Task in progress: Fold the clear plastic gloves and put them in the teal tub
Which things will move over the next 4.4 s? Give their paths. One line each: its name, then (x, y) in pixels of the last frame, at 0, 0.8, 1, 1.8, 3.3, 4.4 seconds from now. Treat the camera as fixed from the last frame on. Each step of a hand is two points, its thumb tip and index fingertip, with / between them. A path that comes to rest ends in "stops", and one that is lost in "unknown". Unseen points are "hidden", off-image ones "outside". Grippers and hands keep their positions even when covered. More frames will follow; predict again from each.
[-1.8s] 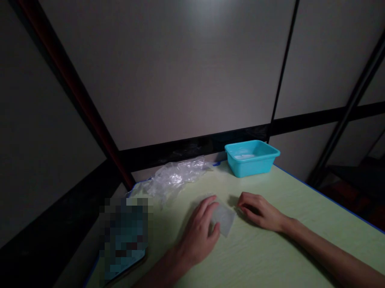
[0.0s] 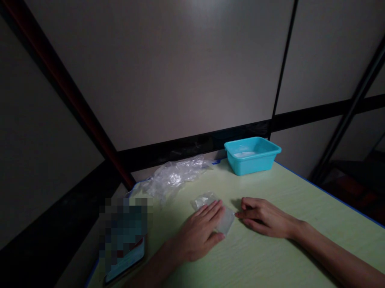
folded clear plastic glove: (219, 214) (217, 213) (216, 214) (210, 210) (214, 214) (211, 209)
left hand: (220, 234)/(224, 208) (203, 214)/(202, 191) (199, 209)/(196, 189) (240, 273)/(238, 225) (240, 271)/(240, 228) (231, 248)/(242, 230)
right hand: (245, 222)/(237, 222) (246, 217)/(238, 218) (245, 224)/(238, 226) (245, 217)/(237, 218) (192, 209)/(185, 187) (232, 186)/(230, 189)

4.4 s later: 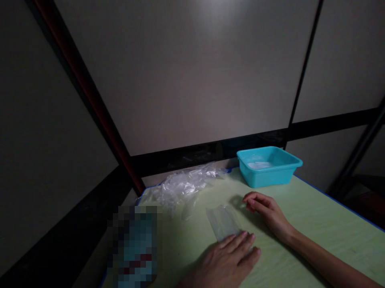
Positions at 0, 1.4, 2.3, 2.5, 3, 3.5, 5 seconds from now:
folded clear plastic glove: (224, 224) (227, 228) (230, 234) (230, 235) (228, 233) (233, 234) (227, 223)
left hand: (248, 274)/(260, 253) outside/(245, 231) (232, 266)/(232, 249) (232, 267)/(231, 249) (234, 270)/(232, 250) (231, 262)/(235, 252) (218, 229)/(207, 204)
right hand: (248, 200)/(245, 203) (249, 209)/(250, 213) (254, 254)/(257, 257) (254, 255)/(257, 258) (253, 256)/(249, 257) (255, 248)/(248, 249) (235, 222)/(230, 210)

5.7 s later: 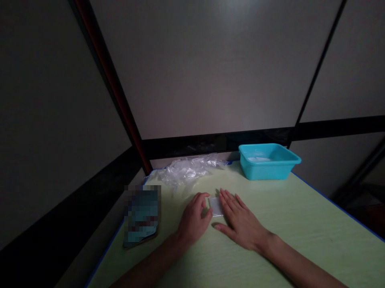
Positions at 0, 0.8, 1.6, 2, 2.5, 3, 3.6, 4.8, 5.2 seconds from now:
folded clear plastic glove: (217, 206) (220, 206) (221, 205) (221, 205) (225, 209) (226, 207) (225, 213) (226, 197) (225, 196)
left hand: (209, 210)/(212, 198) (227, 241)/(223, 204) (214, 215)/(214, 195) (211, 215)/(215, 200) (219, 206)/(217, 209) (222, 212)/(219, 208) (218, 206)/(214, 210) (220, 206)/(218, 213) (218, 205)/(217, 211)
right hand: (216, 228)/(217, 196) (219, 223)/(218, 200) (223, 221)/(221, 194) (228, 211)/(226, 217) (230, 198)/(231, 201) (228, 200)/(231, 188) (224, 209)/(225, 186) (225, 206)/(223, 188) (223, 209)/(222, 189)

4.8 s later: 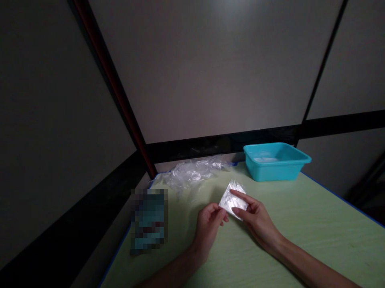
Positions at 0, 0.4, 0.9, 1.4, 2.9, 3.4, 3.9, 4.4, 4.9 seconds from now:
folded clear plastic glove: (234, 200) (233, 199) (234, 198) (231, 200) (230, 217) (230, 217) (229, 218) (227, 211) (240, 191)
left hand: (228, 210)/(227, 216) (226, 208)/(226, 215) (219, 204)/(221, 213) (220, 206)/(220, 215) (216, 203)/(215, 210) (215, 204)/(214, 208) (216, 205)/(214, 209) (214, 203)/(213, 206) (227, 178)/(225, 178)
right hand: (233, 209)/(230, 191) (231, 213)/(229, 192) (230, 212)/(230, 192) (229, 215)/(227, 194) (236, 240)/(222, 215) (237, 240)/(222, 216) (236, 239)/(222, 215) (233, 218)/(226, 205) (246, 194)/(240, 182)

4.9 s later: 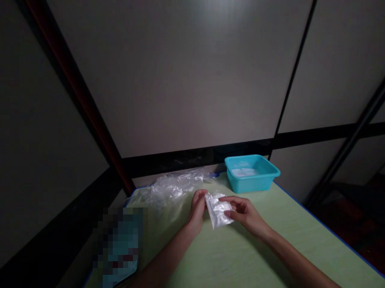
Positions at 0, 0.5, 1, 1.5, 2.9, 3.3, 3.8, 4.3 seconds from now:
folded clear plastic glove: (220, 210) (256, 184) (273, 166) (261, 195) (260, 211) (257, 201) (258, 209) (258, 207)
teal plastic tub: (251, 174) (250, 170) (253, 170) (259, 198) (263, 202) (254, 198) (260, 200) (258, 200)
left hand: (208, 195)/(207, 194) (233, 169)/(229, 173) (230, 174)/(227, 176) (227, 194)/(224, 197) (225, 199)/(223, 197) (226, 196)/(223, 196) stops
right hand: (225, 215)/(220, 201) (263, 184)/(255, 177) (281, 167)/(273, 161) (269, 191)/(249, 174) (262, 200)/(255, 206) (270, 196)/(260, 198) (271, 217)/(253, 205) (271, 207)/(265, 208)

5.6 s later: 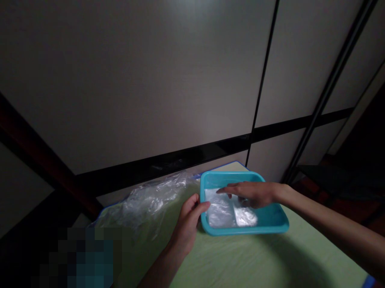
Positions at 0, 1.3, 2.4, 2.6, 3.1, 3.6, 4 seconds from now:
teal plastic tub: (242, 203) (234, 175) (236, 180) stops
crumpled clear plastic glove: hidden hidden (207, 242) (208, 247) (230, 247) (191, 281) (205, 275)
left hand: (210, 202)/(209, 201) (213, 170)/(216, 174) (194, 253)/(196, 255) (196, 261)/(200, 259) (193, 261)/(199, 244) (167, 233)/(193, 232) (177, 245)/(179, 221)
right hand: (248, 204)/(219, 194) (243, 185)/(239, 175) (226, 197)/(208, 205) (216, 223)/(207, 216) (221, 216)/(221, 218) (205, 262)/(194, 263) (218, 235)/(208, 226)

